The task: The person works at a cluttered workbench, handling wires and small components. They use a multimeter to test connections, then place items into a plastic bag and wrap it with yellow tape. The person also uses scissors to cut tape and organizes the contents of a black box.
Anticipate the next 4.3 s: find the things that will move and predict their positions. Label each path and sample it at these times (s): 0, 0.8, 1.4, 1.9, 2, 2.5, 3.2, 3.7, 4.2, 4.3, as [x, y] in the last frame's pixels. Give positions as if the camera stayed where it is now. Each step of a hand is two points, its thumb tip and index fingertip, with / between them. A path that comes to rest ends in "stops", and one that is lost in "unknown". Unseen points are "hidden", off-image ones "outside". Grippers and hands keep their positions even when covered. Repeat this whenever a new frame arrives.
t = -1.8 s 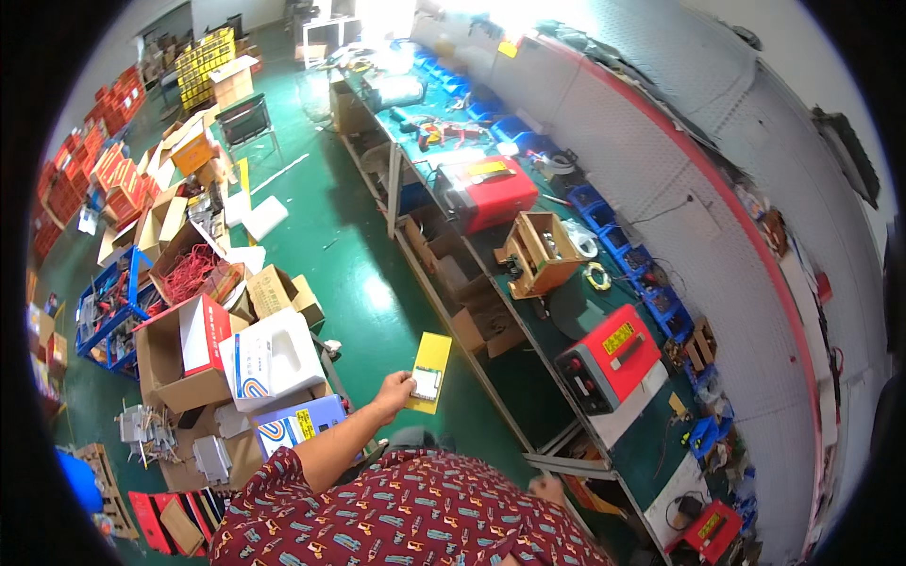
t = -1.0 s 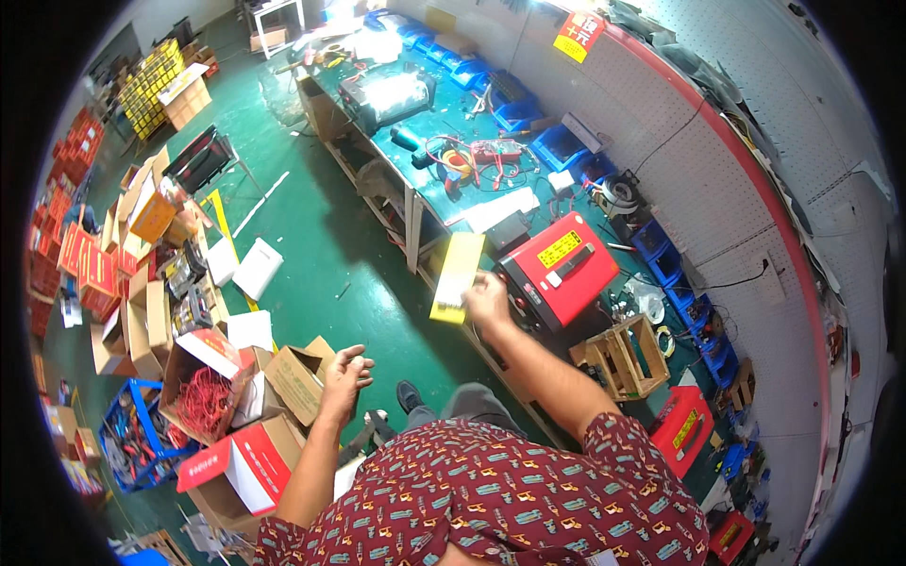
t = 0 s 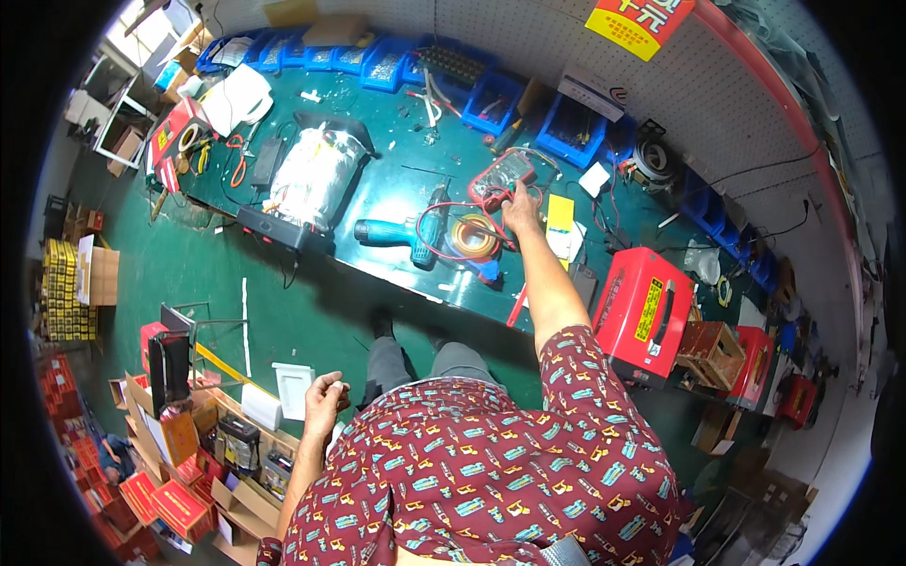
red multimeter probe: hidden [525, 211] [521, 200] [536, 177] [525, 175] [343, 25] [202, 73] [161, 165] [218, 237] [241, 250]
black multimeter probe: hidden hidden [525, 201] [532, 139] [518, 135] [683, 77] [727, 116] [589, 185] [325, 274] [317, 281]
left hand: [338, 383]/[340, 375] [289, 322]/[295, 317] [327, 297]/[331, 292] [396, 224]/[405, 203] [428, 198]/[437, 154] [301, 76]/[324, 74] [199, 102]/[228, 89] [159, 184]/[177, 169] [213, 250]/[225, 250] [233, 267]/[241, 267]
right hand: [507, 202]/[519, 184] [536, 240]/[540, 232] [522, 208]/[524, 209] [540, 165]/[523, 173] [529, 162]/[513, 173] [676, 101]/[644, 107] [724, 148]/[689, 123] [590, 206]/[568, 180] [322, 289]/[324, 283] [312, 298]/[316, 294]

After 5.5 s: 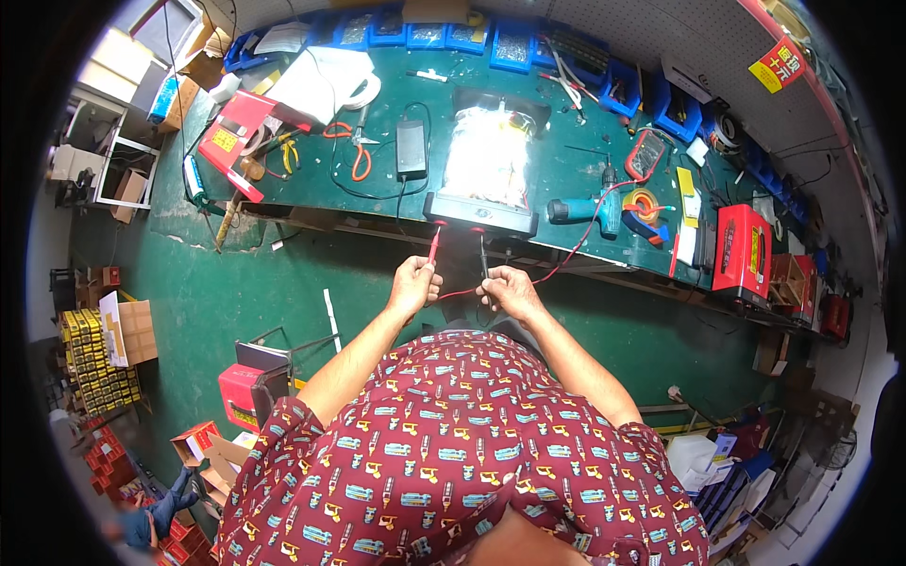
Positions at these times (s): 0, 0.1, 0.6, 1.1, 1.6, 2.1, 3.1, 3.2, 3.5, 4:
black multimeter probe: [489, 261] [485, 261] [479, 255] [473, 253] stops

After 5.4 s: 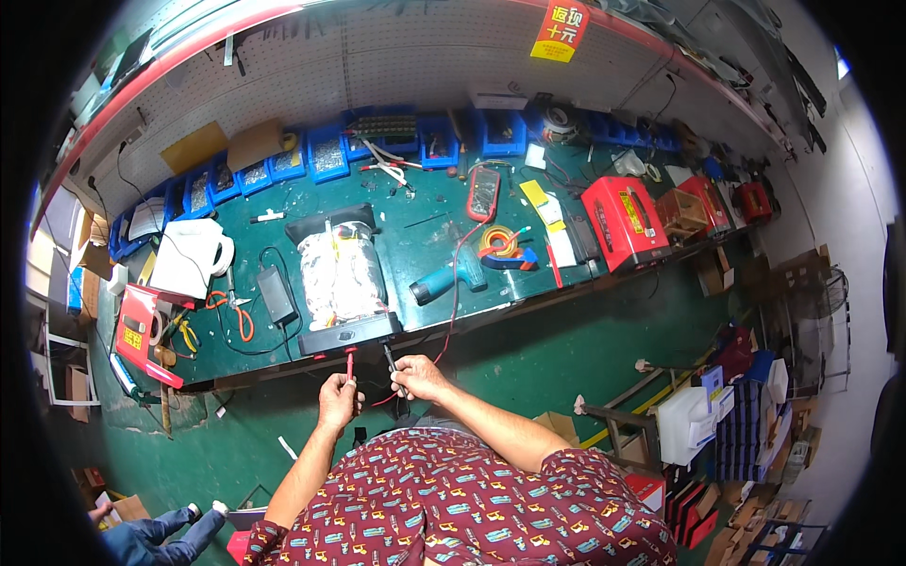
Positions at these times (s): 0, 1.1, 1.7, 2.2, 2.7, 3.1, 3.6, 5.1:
red multimeter probe: [350, 366] [350, 366] [351, 364] [354, 363] [397, 367] [456, 326] [449, 194] [408, 230]
black multimeter probe: [391, 362] [391, 362] [391, 356] [395, 356] [411, 368] [465, 324] [456, 192] hidden
left hand: [352, 381]/[354, 382] [354, 380]/[356, 383] [357, 377]/[358, 382] [360, 375]/[361, 379] [403, 383]/[408, 380] [427, 381]/[429, 359] [324, 331]/[323, 323] [331, 295]/[324, 304]
right hand: [392, 375]/[392, 376] [392, 375]/[391, 376] [395, 373]/[392, 371] [398, 371]/[395, 369] [412, 390]/[408, 382] [462, 350]/[460, 329] [453, 210]/[455, 187] [523, 215]/[528, 207]

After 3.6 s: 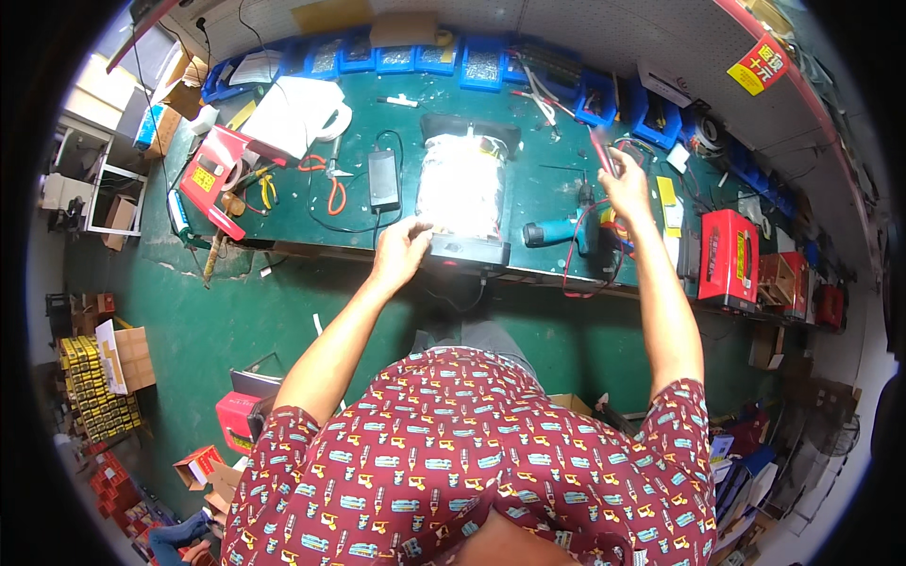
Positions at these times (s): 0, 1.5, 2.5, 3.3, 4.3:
red multimeter probe: [602, 156] [542, 170] stops
left hand: [428, 234]/[430, 226] [444, 200]/[432, 206] [456, 195]/[450, 192] [467, 183]/[460, 180] [467, 182]/[458, 180]
right hand: [601, 173]/[610, 152] [652, 207]/[659, 202] [497, 190]/[493, 179] [481, 186]/[483, 177] [475, 188]/[497, 185]

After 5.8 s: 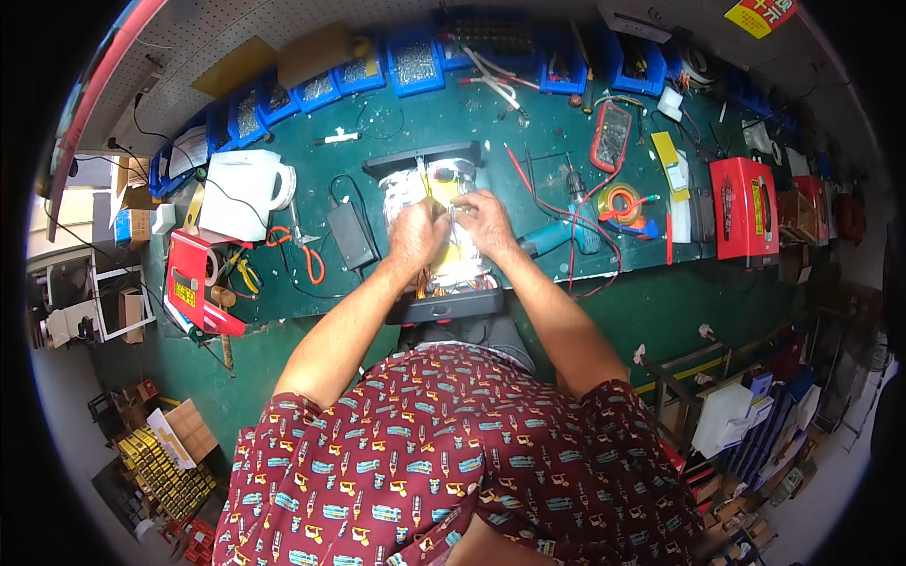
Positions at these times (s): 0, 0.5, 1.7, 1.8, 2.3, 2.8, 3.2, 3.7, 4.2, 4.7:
left hand: [443, 218]/[436, 217] [413, 238]/[419, 225] [433, 251]/[442, 229] [433, 248]/[440, 228] [429, 234]/[424, 236] [434, 231]/[425, 239] [435, 232]/[425, 234] [428, 240]/[417, 240] [421, 241]/[416, 242] [422, 240]/[421, 235]
right hand: [460, 217]/[455, 203] [458, 215]/[457, 203] [450, 218]/[449, 208] [458, 213]/[459, 203] [469, 221]/[472, 210] [453, 223]/[459, 214] [454, 223]/[460, 214] [457, 221]/[461, 216] [457, 221]/[459, 209] [438, 227]/[452, 209]

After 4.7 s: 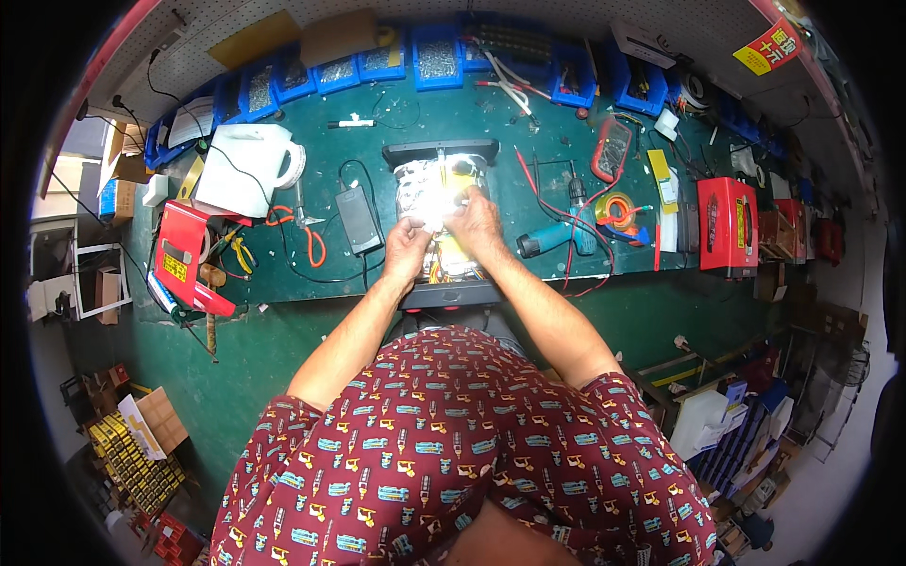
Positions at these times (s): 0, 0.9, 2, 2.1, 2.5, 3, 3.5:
yellow sheet with circuit board: [664, 181] [664, 181] [579, 186] [536, 207] [456, 233] [450, 207] [495, 199]
left hand: [430, 230]/[429, 225] [424, 233]/[425, 229] [422, 233]/[425, 224] [423, 227]/[429, 223] [445, 233]/[451, 229] [437, 226]/[446, 220] [435, 228]/[441, 214]
right hand: [447, 218]/[461, 203] [603, 208]/[606, 202] [612, 204]/[608, 170] [582, 208]/[565, 177] [490, 204]/[460, 193] [461, 205]/[465, 188] [502, 195]/[497, 169]

